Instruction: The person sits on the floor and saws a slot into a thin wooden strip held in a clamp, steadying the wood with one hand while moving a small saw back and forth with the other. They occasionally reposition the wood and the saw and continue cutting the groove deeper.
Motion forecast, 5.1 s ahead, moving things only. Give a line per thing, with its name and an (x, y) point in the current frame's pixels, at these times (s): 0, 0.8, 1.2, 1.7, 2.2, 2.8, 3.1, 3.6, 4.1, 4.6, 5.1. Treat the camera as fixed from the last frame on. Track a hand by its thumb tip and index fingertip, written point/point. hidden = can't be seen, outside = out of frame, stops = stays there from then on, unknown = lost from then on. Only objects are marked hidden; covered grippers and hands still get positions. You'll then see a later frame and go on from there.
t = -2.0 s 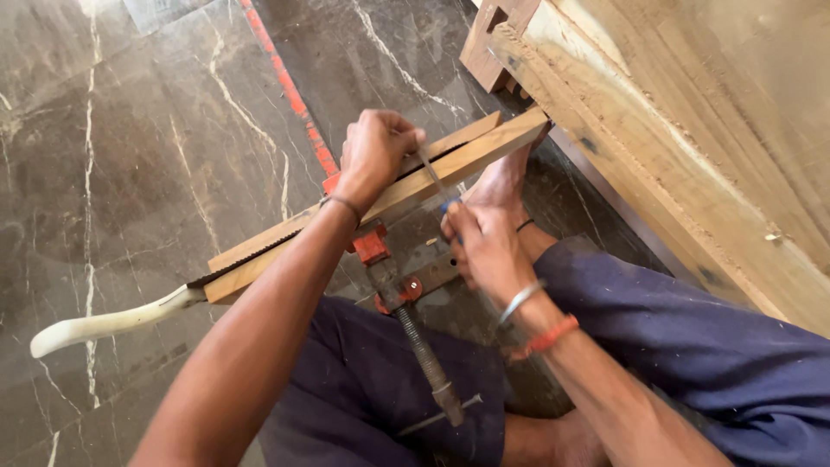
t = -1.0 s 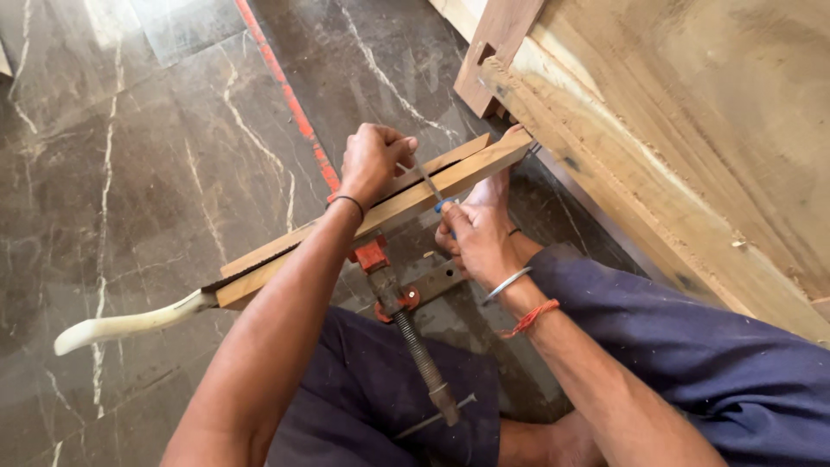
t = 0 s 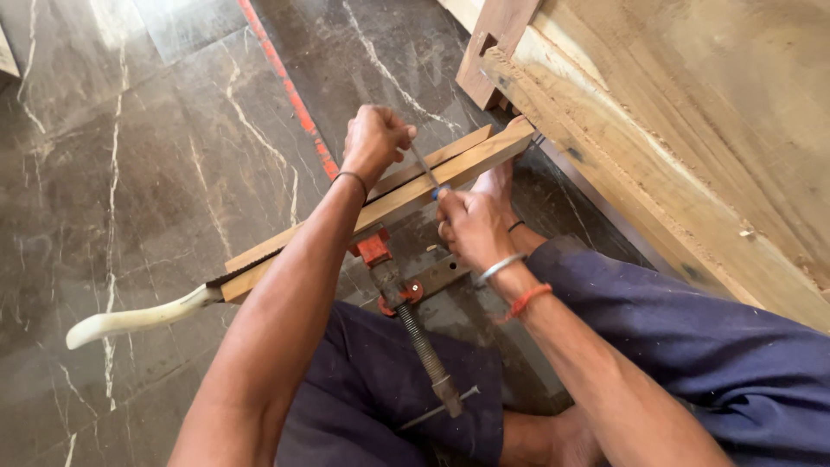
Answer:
thin metal file with blue handle: (429, 175) (434, 182) (440, 174) (434, 185) (427, 180) (415, 166) (433, 176) (436, 187) (432, 180) (431, 174) (423, 164)
left hand: (417, 128)/(407, 137) (416, 133)/(408, 141) (418, 124)/(408, 136) (416, 133)/(408, 146) (406, 129)/(398, 142) (400, 120)/(394, 132) (411, 123)/(402, 133) (413, 131)/(411, 143) (416, 128)/(407, 142) (417, 120)/(410, 137) (407, 112)/(400, 127)
right hand: (442, 189)/(444, 222) (448, 203)/(451, 240) (454, 187)/(456, 221) (447, 199)/(453, 236) (436, 190)/(437, 225) (429, 179)/(429, 211) (447, 192)/(446, 222) (452, 204)/(451, 243) (443, 194)/(442, 227) (444, 189)/(444, 222) (435, 175)/(435, 206)

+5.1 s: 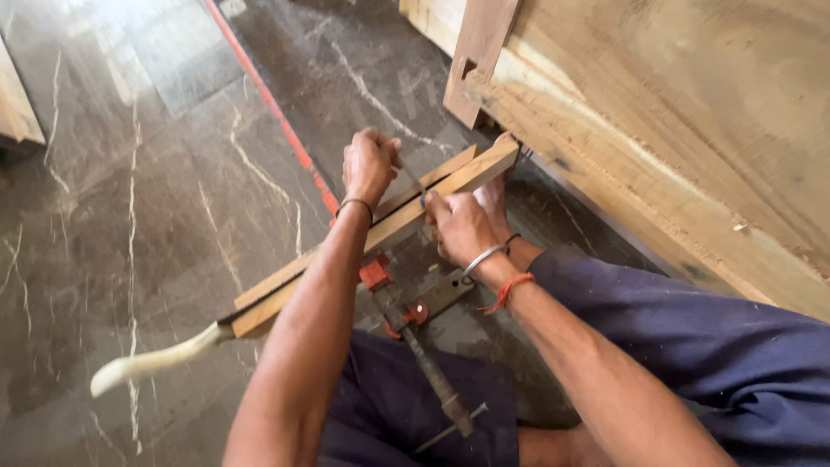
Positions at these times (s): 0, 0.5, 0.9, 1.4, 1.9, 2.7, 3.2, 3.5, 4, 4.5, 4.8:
thin metal file with blue handle: (419, 185) (420, 185) (433, 194) (437, 201) (431, 197) (445, 208) (439, 204) (439, 204) (440, 193) (439, 206) (431, 195)
left hand: (399, 138)/(395, 153) (397, 138)/(393, 155) (410, 145)/(403, 162) (417, 156)/(410, 171) (412, 148)/(404, 164) (410, 158)/(414, 170) (414, 154)/(410, 170) (415, 157)/(413, 168) (415, 136)/(406, 154) (419, 161)/(407, 172) (411, 153)/(402, 167)
right hand: (431, 196)/(434, 225) (433, 195)/(438, 222) (447, 202)/(449, 234) (451, 215)/(458, 252) (440, 208)/(444, 238) (459, 226)/(468, 260) (458, 225)/(463, 256) (453, 217)/(460, 250) (455, 200)/(457, 232) (456, 222)/(460, 255) (441, 201)/(448, 226)

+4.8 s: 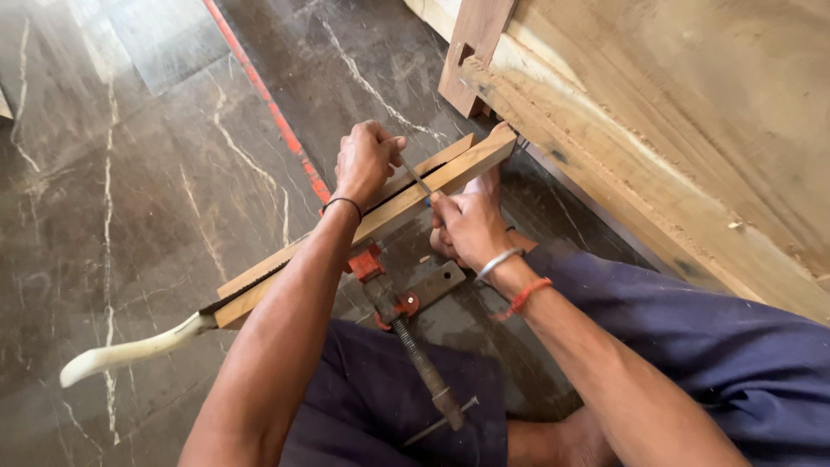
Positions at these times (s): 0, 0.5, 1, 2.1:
thin metal file with blue handle: (423, 185) (410, 174) (426, 191) (441, 210)
left hand: (403, 142)/(393, 156) (397, 126)/(389, 141) (408, 142)/(399, 152) (418, 165)/(404, 171)
right hand: (433, 192)/(440, 218) (423, 182)/(426, 214) (436, 200)/(443, 239) (458, 218)/(462, 248)

